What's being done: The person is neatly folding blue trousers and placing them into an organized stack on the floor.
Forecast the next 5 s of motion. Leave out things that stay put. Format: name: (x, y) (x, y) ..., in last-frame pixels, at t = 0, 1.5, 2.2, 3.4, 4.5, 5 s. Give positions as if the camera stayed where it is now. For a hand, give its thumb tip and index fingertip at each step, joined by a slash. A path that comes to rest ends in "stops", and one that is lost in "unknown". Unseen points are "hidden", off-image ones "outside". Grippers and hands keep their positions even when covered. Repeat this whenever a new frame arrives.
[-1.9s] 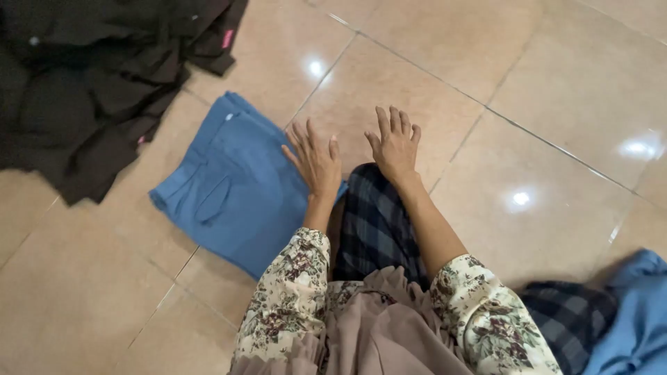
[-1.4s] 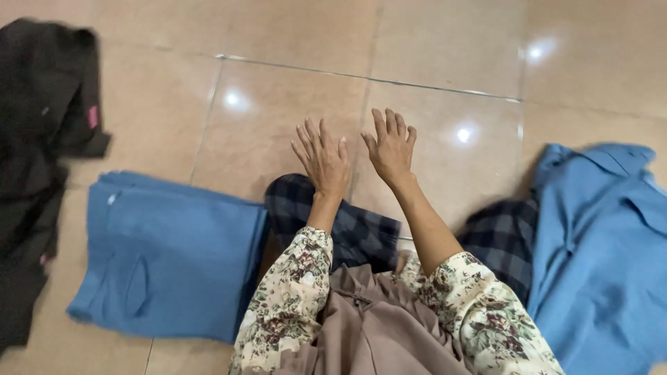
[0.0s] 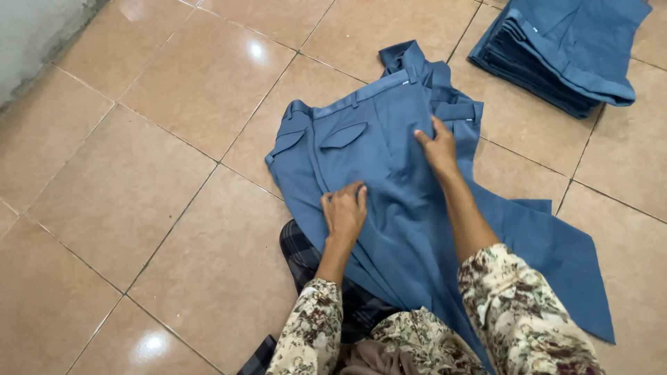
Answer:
blue trousers: (401, 208) (312, 224) (307, 243) (283, 207) (220, 295) (228, 299)
left hand: (365, 189)/(363, 184) (262, 176)/(271, 182) (229, 215)/(239, 218) (219, 226)/(225, 229) (143, 373)/(198, 344) (177, 360)/(191, 346)
right hand: (417, 131)/(428, 115) (281, 209)/(268, 203) (294, 268)/(285, 261) (317, 206)/(308, 204) (192, 326)/(182, 323) (227, 345)/(209, 339)

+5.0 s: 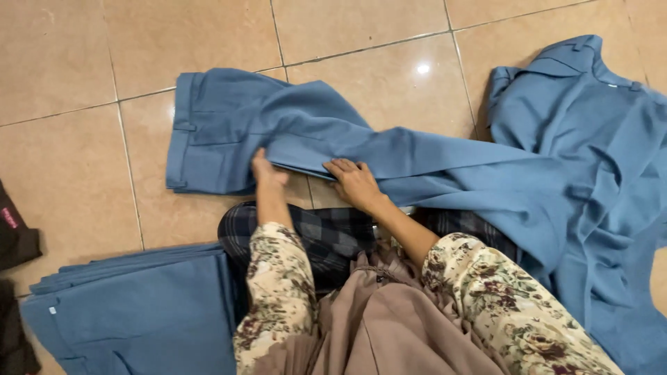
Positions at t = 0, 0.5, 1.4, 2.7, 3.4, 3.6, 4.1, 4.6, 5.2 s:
blue trousers: (360, 151) (275, 149) (273, 147) (281, 148) (273, 145) (274, 144) (295, 131) (257, 97) (262, 137)
left hand: (257, 154)/(268, 154) (195, 183)/(183, 201) (307, 171)/(308, 163) (313, 204)/(313, 174) (302, 188)/(301, 178) (301, 180)/(300, 175) (298, 159)/(287, 141) (194, 110)/(198, 101) (230, 183)/(233, 187)
right hand: (332, 183)/(324, 166) (345, 192)/(335, 169) (441, 125)/(447, 102) (435, 177)/(421, 155) (452, 127)/(444, 121) (455, 115)/(447, 111) (539, 58)/(537, 28) unknown

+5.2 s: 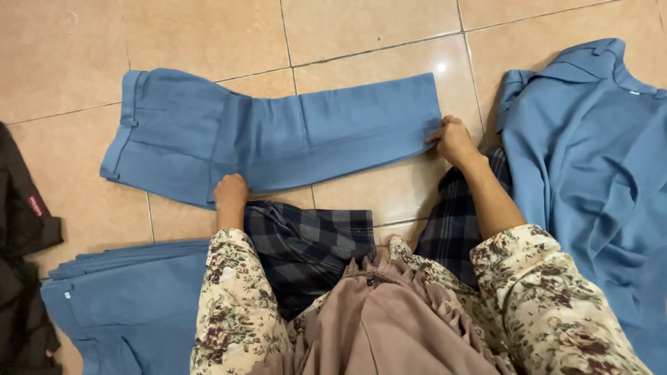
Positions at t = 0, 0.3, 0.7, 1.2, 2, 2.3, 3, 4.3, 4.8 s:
blue trousers: (266, 138) (266, 139) (263, 146) (263, 146) (263, 146) (263, 146) (267, 143) (327, 137) (295, 136)
left hand: (235, 182)/(238, 185) (261, 164)/(260, 164) (344, 147)/(338, 126) (353, 129)/(350, 107) (307, 140)/(294, 123) (366, 159)/(362, 134) (322, 160)/(311, 146) (377, 144)/(376, 141) (301, 150)/(292, 153)
right hand: (439, 142)/(429, 141) (423, 132)/(419, 128) (378, 137)/(381, 117) (362, 121)/(363, 102) (418, 130)/(433, 112) (364, 155)/(364, 132) (427, 135)/(451, 128) (439, 114)/(437, 96) (397, 127)/(399, 110)

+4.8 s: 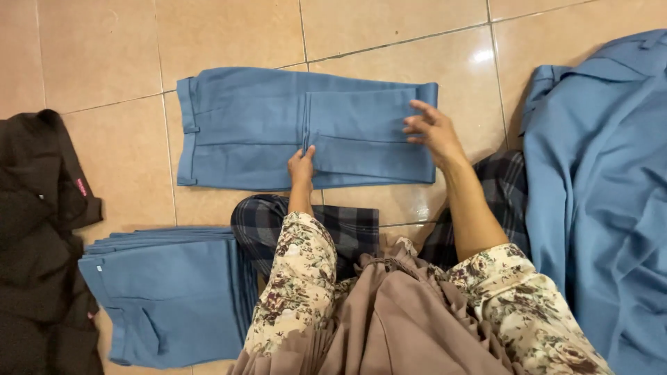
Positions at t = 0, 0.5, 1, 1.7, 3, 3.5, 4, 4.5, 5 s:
blue trousers: (307, 127) (301, 126) (313, 135) (313, 135) (312, 130) (350, 120) (419, 129) (380, 133) (376, 134)
left hand: (314, 142)/(307, 145) (304, 156)/(293, 139) (351, 148)/(341, 125) (343, 145)/(322, 128) (347, 174)/(327, 151) (374, 163)/(361, 146) (451, 168)/(451, 166) (321, 136)/(317, 143) (317, 164)/(304, 157)
right hand: (408, 121)/(411, 103) (420, 133)/(436, 113) (399, 128)/(403, 108) (358, 139)/(360, 115) (440, 148)/(459, 125) (477, 106)/(488, 86) (501, 110)/(509, 84) (362, 168)/(360, 136) (415, 142)/(420, 124)

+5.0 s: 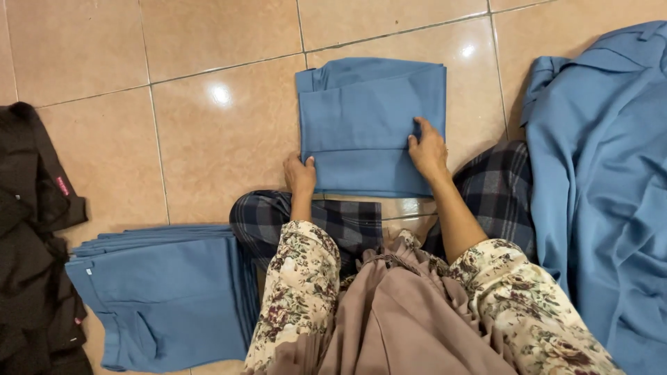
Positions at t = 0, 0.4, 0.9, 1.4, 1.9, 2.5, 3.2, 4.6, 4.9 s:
blue trousers: (372, 128) (370, 126) (370, 126) (370, 126) (370, 126) (375, 127) (355, 139) (354, 123) (354, 123)
left hand: (312, 159)/(299, 153) (335, 152)/(324, 128) (338, 146)/(318, 130) (339, 147)/(320, 129) (337, 147)/(319, 130) (321, 155)/(299, 149) (305, 151)/(305, 158) (373, 156)/(369, 134) (302, 138)/(284, 129)
right hand: (413, 136)/(417, 118) (379, 141)/(376, 123) (415, 111)/(427, 91) (407, 87)/(420, 63) (367, 146)/(373, 122) (410, 137)/(420, 116) (386, 199)/(376, 155) (384, 149)/(386, 127) (383, 150)/(387, 128)

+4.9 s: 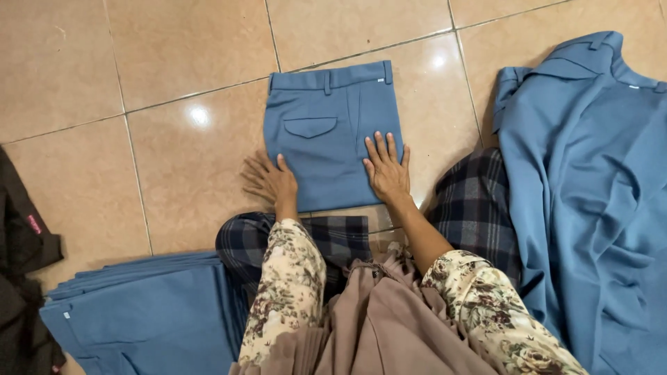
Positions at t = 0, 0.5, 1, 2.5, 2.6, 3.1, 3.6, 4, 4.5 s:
blue trousers: (333, 135) (333, 135) (338, 136) (112, 303) (126, 335) (171, 314) stops
left hand: (284, 154)/(265, 146) (297, 159)/(281, 144) (303, 157)/(286, 162) outside outside (220, 366)/outside (182, 373)/outside (172, 271)/(124, 287) (238, 190)/(195, 186)
right hand: (364, 160)/(366, 138) (366, 161)/(368, 139) (393, 147)/(410, 124) (142, 246)/(125, 230) (144, 274)/(125, 261) (206, 269)/(179, 251) (193, 277)/(173, 261) (188, 237)/(174, 212) (261, 173)/(259, 145)

